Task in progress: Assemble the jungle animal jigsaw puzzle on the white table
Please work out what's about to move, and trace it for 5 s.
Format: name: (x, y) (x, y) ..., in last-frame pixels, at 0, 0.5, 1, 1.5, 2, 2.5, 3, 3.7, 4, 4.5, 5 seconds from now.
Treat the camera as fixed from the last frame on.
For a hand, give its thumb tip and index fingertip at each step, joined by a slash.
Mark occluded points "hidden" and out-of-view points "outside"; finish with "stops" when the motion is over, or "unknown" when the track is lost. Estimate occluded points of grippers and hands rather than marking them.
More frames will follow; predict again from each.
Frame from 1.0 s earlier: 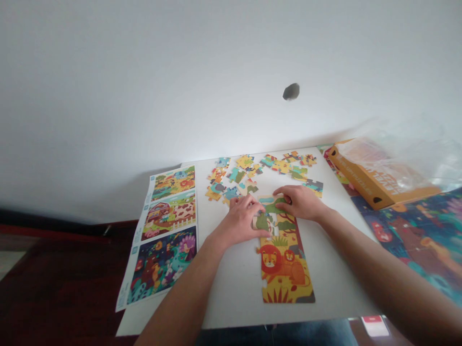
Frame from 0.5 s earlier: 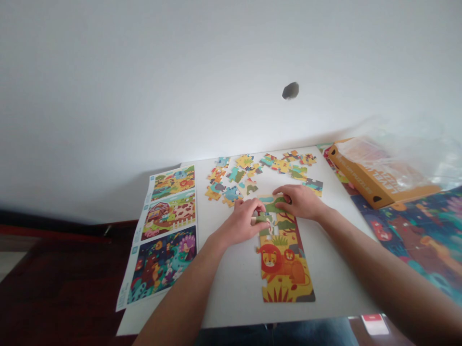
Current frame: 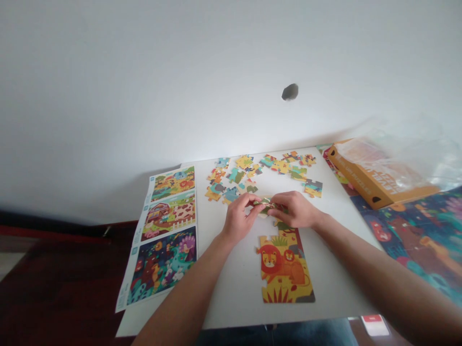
green and white puzzle piece: (266, 205) (278, 182) (276, 184) (276, 184) (276, 183) (274, 188) stops
left hand: (262, 205)/(260, 203) (265, 215)/(273, 200) (237, 197)/(234, 183) (219, 196)/(214, 185) (226, 191)/(206, 188) (234, 199)/(214, 190) (243, 203)/(234, 191) (266, 231)/(274, 217) (262, 224)/(274, 216) (242, 214)/(259, 201) (229, 208)/(236, 193)
right hand: (270, 211)/(273, 212) (283, 183)/(291, 191) (285, 184)/(292, 191) (286, 185)/(293, 191) (286, 185)/(293, 191) (285, 187)/(291, 193) (295, 183)/(300, 175) (287, 185)/(292, 178) (285, 185)/(292, 178) (291, 184)/(290, 178) (280, 195)/(279, 183)

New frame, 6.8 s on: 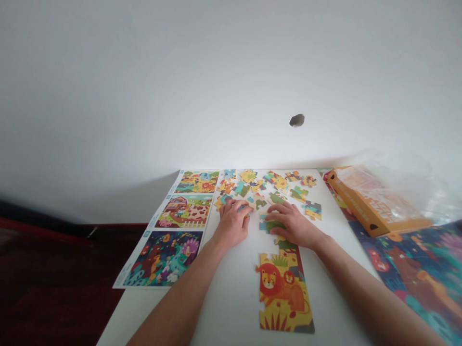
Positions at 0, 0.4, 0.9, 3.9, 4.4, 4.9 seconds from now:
left hand: (247, 217)/(255, 212) (245, 217)/(253, 206) (239, 221)/(247, 199) (238, 222)/(256, 210) (239, 223)/(256, 210) (231, 212)/(236, 197)

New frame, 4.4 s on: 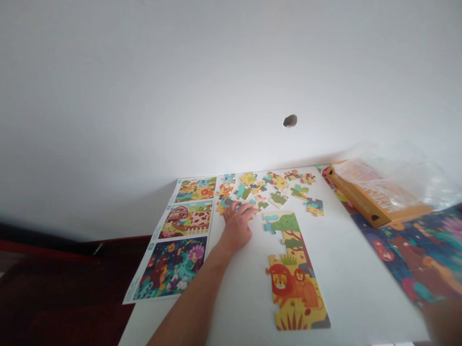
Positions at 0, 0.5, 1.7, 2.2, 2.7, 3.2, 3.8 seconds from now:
yellow and blue puzzle piece: (222, 206) hidden (241, 207) (241, 205) (227, 203) hidden hidden
left hand: (243, 226)/(259, 212) (234, 215)/(238, 200) (245, 208)/(242, 196) (240, 208)/(246, 201) (223, 208)/(231, 200) (229, 209)/(223, 202) (232, 212)/(237, 205)

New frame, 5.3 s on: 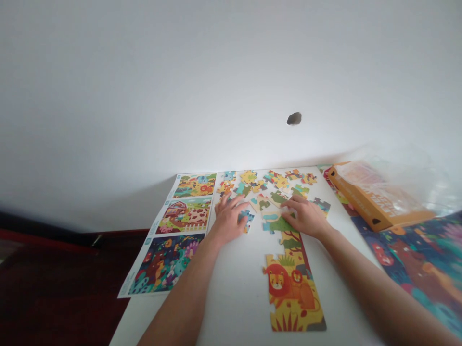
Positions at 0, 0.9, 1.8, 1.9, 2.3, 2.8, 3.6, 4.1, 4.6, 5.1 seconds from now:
blue elephant puzzle piece: (246, 220) (248, 220) hidden hidden hidden hidden (237, 216) (237, 216) (239, 215) (246, 225)
blue, yellow and grey puzzle piece: (322, 206) (322, 206) (322, 206) (322, 206) (317, 207) (315, 210) (306, 198) (303, 196) (305, 199) (307, 200)
left hand: (243, 216)/(249, 205) (252, 221)/(257, 210) (242, 216)/(255, 208) (242, 216)/(255, 207) (241, 216)/(254, 206) (242, 217)/(254, 207) (221, 211)/(231, 200) (223, 214)/(234, 209) (231, 212)/(237, 209) (243, 232)/(258, 216)
right hand: (286, 213)/(282, 208) (288, 207)/(285, 201) (329, 187)/(328, 179) (328, 189)/(327, 182) (310, 207)/(317, 196) (307, 205)/(317, 198) (310, 191)/(311, 184) (310, 192)/(310, 187) (306, 196)/(306, 190) (284, 228)/(278, 213)

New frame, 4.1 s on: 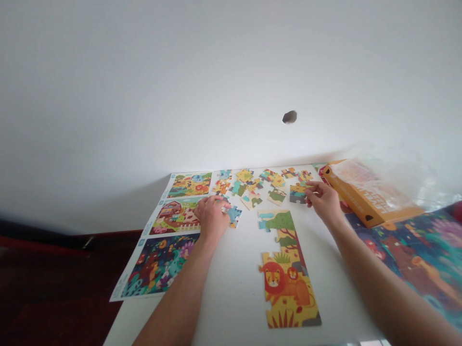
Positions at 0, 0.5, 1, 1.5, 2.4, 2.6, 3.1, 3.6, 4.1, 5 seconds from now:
blue elephant puzzle piece: (234, 215) (235, 214) (242, 224) (249, 223) (251, 223) (251, 223) (260, 223) stops
light blue puzzle piece: (224, 174) (224, 174) (224, 174) (224, 174) (224, 174) (224, 174) (224, 174) (227, 173) (240, 161) (263, 166)
left hand: (219, 214)/(230, 208) (227, 211)/(233, 208) (239, 231)/(254, 214) (247, 231)/(255, 207) (249, 229)/(256, 209) (250, 227)/(255, 210) (227, 202)/(227, 195) (231, 176)/(220, 175) (241, 166)/(241, 158) (260, 167)/(260, 167)
right hand: (305, 190)/(306, 185) (301, 194)/(302, 188) (280, 226)/(274, 211) (279, 227)/(272, 212) (279, 229)/(271, 215) (279, 229)/(271, 215) (279, 228)/(272, 216) (278, 228)/(271, 216) (273, 214)/(273, 196) (275, 205)/(275, 190)

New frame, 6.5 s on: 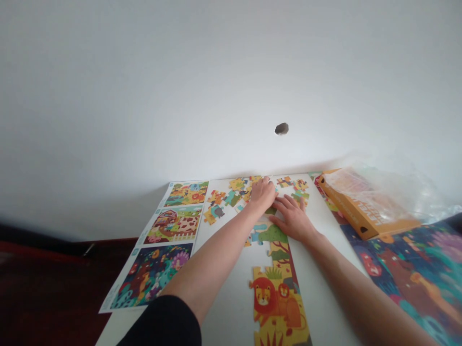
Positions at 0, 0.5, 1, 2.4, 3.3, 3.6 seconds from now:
light blue puzzle piece: (246, 182) (242, 192) (236, 206) (234, 236) (238, 237) (233, 233)
teal and pink puzzle piece: (271, 185) (274, 188) (249, 212) (251, 237) (252, 235) (252, 228)
left hand: (277, 193)/(274, 188) (278, 193)/(271, 183) (251, 208)/(249, 207) (238, 233)/(245, 221) (243, 241)/(248, 233) (246, 235)/(246, 227)
right hand: (272, 217)/(270, 205) (273, 216)/(271, 205) (272, 217)/(269, 208) (260, 229)/(254, 223) (262, 229)/(256, 219) (259, 230)/(259, 223)

